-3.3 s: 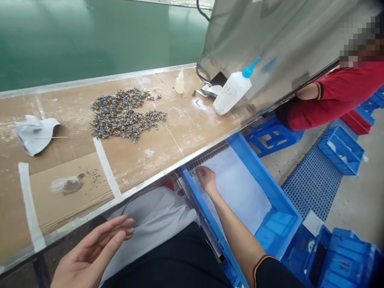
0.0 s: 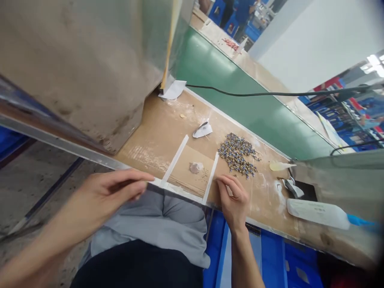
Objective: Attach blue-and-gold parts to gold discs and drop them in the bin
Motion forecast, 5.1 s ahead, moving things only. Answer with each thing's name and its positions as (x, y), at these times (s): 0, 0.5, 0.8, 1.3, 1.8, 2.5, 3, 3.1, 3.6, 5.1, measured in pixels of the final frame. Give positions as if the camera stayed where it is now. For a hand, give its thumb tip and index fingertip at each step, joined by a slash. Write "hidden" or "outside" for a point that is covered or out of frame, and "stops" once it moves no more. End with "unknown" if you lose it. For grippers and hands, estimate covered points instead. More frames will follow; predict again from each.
small gold disc: hidden hidden hidden hidden (170, 176) (171, 176) (172, 176) (172, 176) (181, 184) hidden
small blue-and-gold part: hidden (207, 170) (200, 168) (198, 169) (199, 169) (199, 169) (201, 169) (201, 169) (200, 184) (187, 190)
left hand: (153, 185)/(154, 181) (176, 179)/(176, 178) (176, 181)/(176, 179) (174, 178)/(176, 179) (176, 178)/(177, 174) (175, 177)/(179, 171) (176, 177)/(179, 172) (176, 177)/(179, 172) (186, 188)/(189, 179) (182, 198)/(191, 184)
right hand: (223, 181)/(217, 179) (214, 174)/(212, 172) (208, 169)/(202, 169) (207, 171)/(198, 170) (207, 170)/(199, 171) (208, 170)/(200, 170) (209, 170)/(202, 169) (209, 170)/(202, 169) (208, 186)/(204, 185) (197, 197)/(189, 195)

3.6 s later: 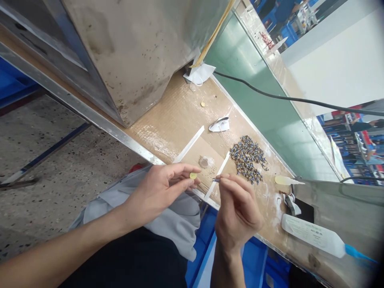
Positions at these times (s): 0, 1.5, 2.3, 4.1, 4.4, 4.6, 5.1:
small gold disc: (193, 175) hidden (199, 185) hidden hidden hidden hidden
small blue-and-gold part: (217, 180) (201, 183) (195, 187) hidden hidden hidden hidden
left hand: (199, 180)/(202, 172) (194, 190)/(209, 177) (187, 187)/(198, 184) unknown
right hand: (224, 184)/(222, 182) (210, 192)/(206, 189) (200, 200)/(199, 195) (224, 221)/(222, 223) (224, 220)/(222, 222) (225, 222)/(223, 222) (246, 244)/(238, 243)

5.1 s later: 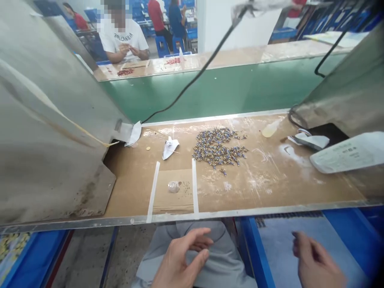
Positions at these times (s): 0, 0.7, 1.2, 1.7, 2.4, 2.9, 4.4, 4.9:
wooden toothpick: (177, 152) hidden hidden (178, 175) (180, 186) stops
left hand: (205, 252)/(210, 233) (143, 169)/(146, 164) (164, 153)/(166, 152) (155, 153)/(156, 148) (169, 189)/(168, 184) (169, 189)/(168, 186) stops
right hand: (295, 230)/(292, 233) (176, 154)/(172, 152) (174, 150)/(173, 153) (179, 172)/(180, 176) (182, 187)/(181, 191) stops

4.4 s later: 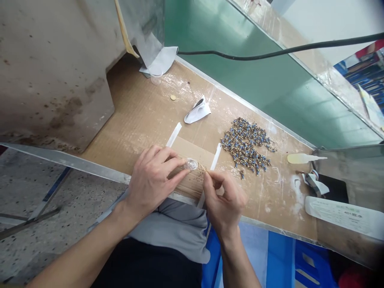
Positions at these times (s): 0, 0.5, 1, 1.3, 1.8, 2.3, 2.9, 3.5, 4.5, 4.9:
wooden toothpick: (203, 168) (201, 169) (198, 169) (200, 167) (199, 167) (201, 164) (196, 165) (198, 163) (208, 122) (210, 139)
left hand: (186, 167)/(185, 164) (185, 167)/(185, 163) (185, 167)/(185, 164) (185, 167)/(185, 163) (185, 167)/(184, 163) (186, 168)/(185, 163) (186, 167)/(185, 163) (186, 168)/(184, 164) (179, 155)/(183, 154) (189, 114)/(188, 118)
right hand: (208, 174)/(205, 179) (206, 175)/(204, 179) (205, 174)/(202, 178) (205, 172)/(203, 176) (205, 170)/(202, 175) (205, 168)/(203, 173) (202, 169)/(199, 176) (204, 166)/(200, 173) (215, 129)/(211, 134) (200, 121)/(195, 127)

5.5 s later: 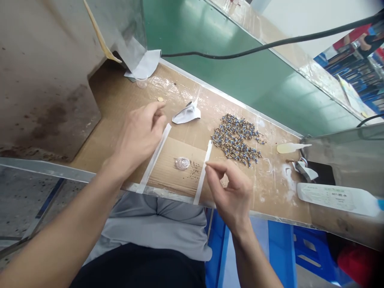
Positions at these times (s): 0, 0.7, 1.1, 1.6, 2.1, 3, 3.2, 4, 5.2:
wooden toothpick: (204, 163) (191, 169) (193, 170) (194, 166) (195, 169) (196, 164) (196, 166) (196, 159) (195, 163)
left hand: (166, 121)/(172, 114) (183, 165)/(181, 161) stops
right hand: (212, 165)/(206, 167) (196, 175)/(192, 180) (199, 175)/(195, 182) (198, 174)/(194, 180) (201, 175)/(196, 179) (202, 170)/(199, 174) (202, 170)/(199, 174) (201, 162)/(199, 166) (202, 167)/(197, 174)

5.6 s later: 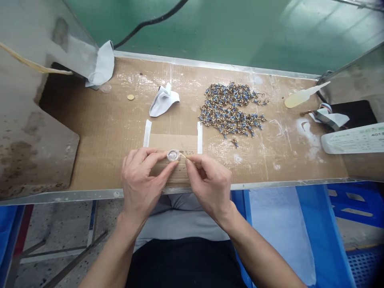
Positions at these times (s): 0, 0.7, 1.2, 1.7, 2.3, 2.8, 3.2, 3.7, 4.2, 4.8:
wooden toothpick: (184, 157) (182, 152) (183, 157) (185, 161) (183, 160) (184, 161) (183, 161) (186, 156) (185, 146) hidden
left hand: (174, 160)/(170, 156) (174, 159)/(170, 156) (175, 160)/(171, 156) (174, 161)/(170, 157) (174, 161)/(170, 157) (174, 161)/(170, 157) (174, 161)/(170, 157) (173, 161)/(170, 157) (173, 162)/(169, 157) (153, 106)/(153, 110)
right hand: (191, 161)/(186, 163) (187, 155)/(183, 160) (189, 160)/(184, 165) (191, 167)/(187, 166) (190, 167)/(184, 166) (191, 168)/(186, 168) (190, 167)/(184, 168) (195, 162)/(189, 163) (191, 147)/(188, 150) (164, 108)/(166, 115)

